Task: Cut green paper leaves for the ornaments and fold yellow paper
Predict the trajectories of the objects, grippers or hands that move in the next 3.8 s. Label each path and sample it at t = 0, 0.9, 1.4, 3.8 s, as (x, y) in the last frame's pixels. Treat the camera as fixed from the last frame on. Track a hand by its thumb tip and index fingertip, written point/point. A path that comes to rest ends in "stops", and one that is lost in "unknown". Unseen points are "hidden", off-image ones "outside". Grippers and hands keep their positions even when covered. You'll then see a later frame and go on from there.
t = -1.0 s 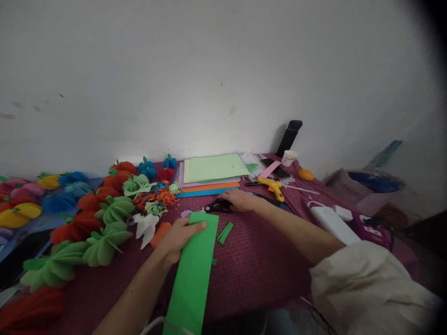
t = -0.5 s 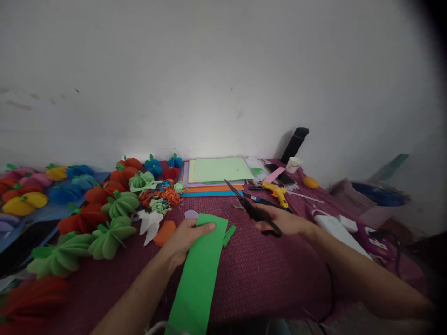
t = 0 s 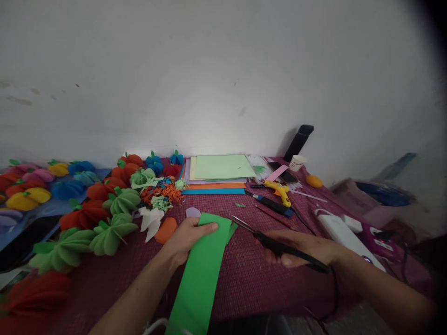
black-handled scissors: (271, 243) (260, 243) (261, 243) hidden
right hand: (284, 265)/(259, 245) (268, 265)/(248, 251) (269, 264)/(249, 248) unknown

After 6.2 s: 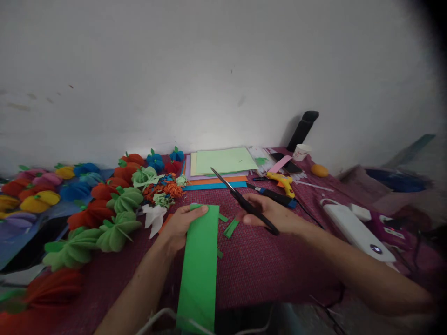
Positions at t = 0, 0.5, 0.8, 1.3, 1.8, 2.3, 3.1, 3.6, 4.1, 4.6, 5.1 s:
black-handled scissors: (243, 201) (228, 174) (230, 164) (238, 150) (208, 193) (203, 201) (217, 186) (215, 184) (256, 233) (252, 234) (251, 234)
wide green paper sheet: (200, 258) (203, 223) (201, 203) (213, 155) (214, 162) stops
narrow green paper strip: (223, 218) (223, 218) (223, 218) (223, 218) (223, 218) (223, 218) (208, 209) (201, 209) (201, 204) (205, 206) (206, 206)
left hand: (208, 209)/(209, 214) (209, 214)/(212, 208) (191, 200)/(188, 191) (201, 207)/(203, 202) (207, 227)/(221, 217) (208, 226)/(221, 218) (207, 202)/(212, 198) (204, 201)/(209, 209) (201, 201)/(210, 202) (204, 203)/(199, 220) (205, 203)/(200, 219)
right hand: (242, 222)/(239, 209) (222, 187)/(227, 186) (224, 174)/(228, 173) (234, 157)/(236, 154) (215, 201)/(207, 192) (212, 207)/(203, 202) (211, 197)/(211, 183) (206, 196)/(211, 182) (271, 237)/(249, 251) (265, 239)/(245, 254) (263, 238)/(244, 255)

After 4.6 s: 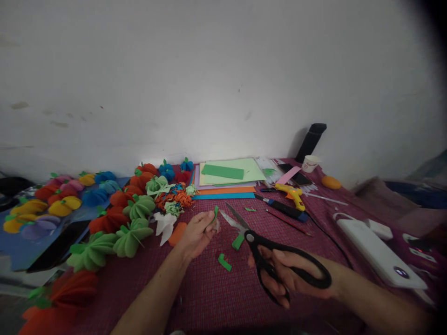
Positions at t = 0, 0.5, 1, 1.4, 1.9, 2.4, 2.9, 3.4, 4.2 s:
black-handled scissors: (261, 246) (260, 246) (261, 247) (260, 247) (258, 245) (256, 245) (249, 216) (234, 210) (231, 209)
narrow green paper strip: (215, 215) (216, 215) (216, 214) (217, 215) (222, 219) (222, 219) (208, 214) (209, 219) (223, 209)
left hand: (214, 212)/(209, 229) (215, 212)/(210, 228) (216, 212)/(211, 227) (216, 213)/(211, 228) (220, 216)/(214, 234) (222, 217)/(217, 235) (207, 207)/(213, 207) (213, 210)/(217, 211) (215, 213)/(221, 216)
right hand: (274, 251)/(255, 266) (272, 250)/(253, 267) (272, 252)/(254, 268) (272, 252)/(254, 268) (268, 249)/(252, 266) (263, 253)/(252, 264) (255, 221)/(254, 214) (243, 214)/(240, 210) (232, 203)/(235, 207)

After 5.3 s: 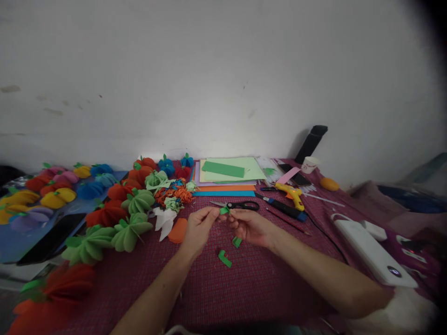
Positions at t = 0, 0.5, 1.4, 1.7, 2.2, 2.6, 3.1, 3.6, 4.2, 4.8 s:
black-handled scissors: (236, 206) (236, 206) (236, 206) (236, 206) (236, 206) (239, 207) (244, 202) (266, 233) (260, 236) (259, 237)
narrow green paper strip: (224, 211) (226, 216) (228, 214) (229, 216) (231, 218) (228, 215) (221, 214) (217, 210) (219, 211) (223, 214)
left hand: (218, 211)/(224, 213) (222, 219)/(223, 200) (228, 218)/(232, 223) (231, 219)/(226, 207) (230, 219)/(230, 215) (228, 215)/(225, 211) (222, 210)/(224, 209) (216, 206)/(221, 212) (218, 207)/(215, 220) (222, 209)/(220, 223)
right hand: (230, 213)/(229, 214) (230, 216)/(230, 219) (234, 214)/(232, 214) (235, 212)/(235, 217) (240, 214)/(235, 214) (260, 217)/(252, 207) (252, 216)/(244, 199) (287, 236)/(262, 247) (277, 236)/(254, 249) (275, 241)/(254, 250)

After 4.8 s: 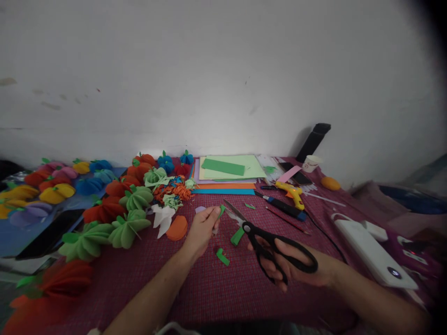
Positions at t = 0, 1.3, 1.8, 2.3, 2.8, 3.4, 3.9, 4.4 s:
black-handled scissors: (257, 236) (244, 202) stops
narrow green paper strip: (221, 212) (229, 213) (228, 214) (228, 215) (227, 217) (229, 216) stops
left hand: (220, 208)/(219, 222) (228, 218)/(231, 214) (229, 219)/(234, 216) (224, 216)/(224, 209) (215, 219)/(226, 212) (223, 229)/(236, 222) (227, 230)/(240, 228) (232, 245)/(238, 245)
right hand: (274, 241)/(252, 249) (235, 216)/(234, 217) (233, 217)/(236, 218) (235, 210)/(237, 213) (234, 211)/(236, 217) (235, 210)/(236, 211) (247, 226)/(240, 223) (243, 229)/(246, 230)

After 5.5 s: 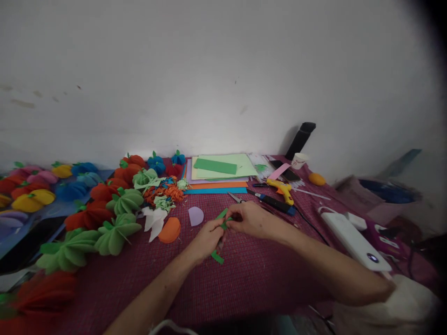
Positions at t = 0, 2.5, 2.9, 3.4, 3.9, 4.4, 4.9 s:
black-handled scissors: (242, 202) (261, 249) (260, 246) (259, 243) (267, 250) (263, 249) (263, 248)
narrow green paper strip: (224, 226) (213, 222) (216, 221) (218, 222) (214, 219) stops
left hand: (225, 233)/(227, 237) (213, 223)/(216, 230) (215, 221)/(220, 229) (220, 221)/(220, 230) (215, 217)/(216, 228) stops
right hand: (231, 224)/(226, 225) (299, 268)/(257, 263) (293, 267)/(253, 258) (287, 268)/(254, 256) (292, 272)/(260, 261) (293, 272)/(258, 264) (293, 269)/(258, 260)

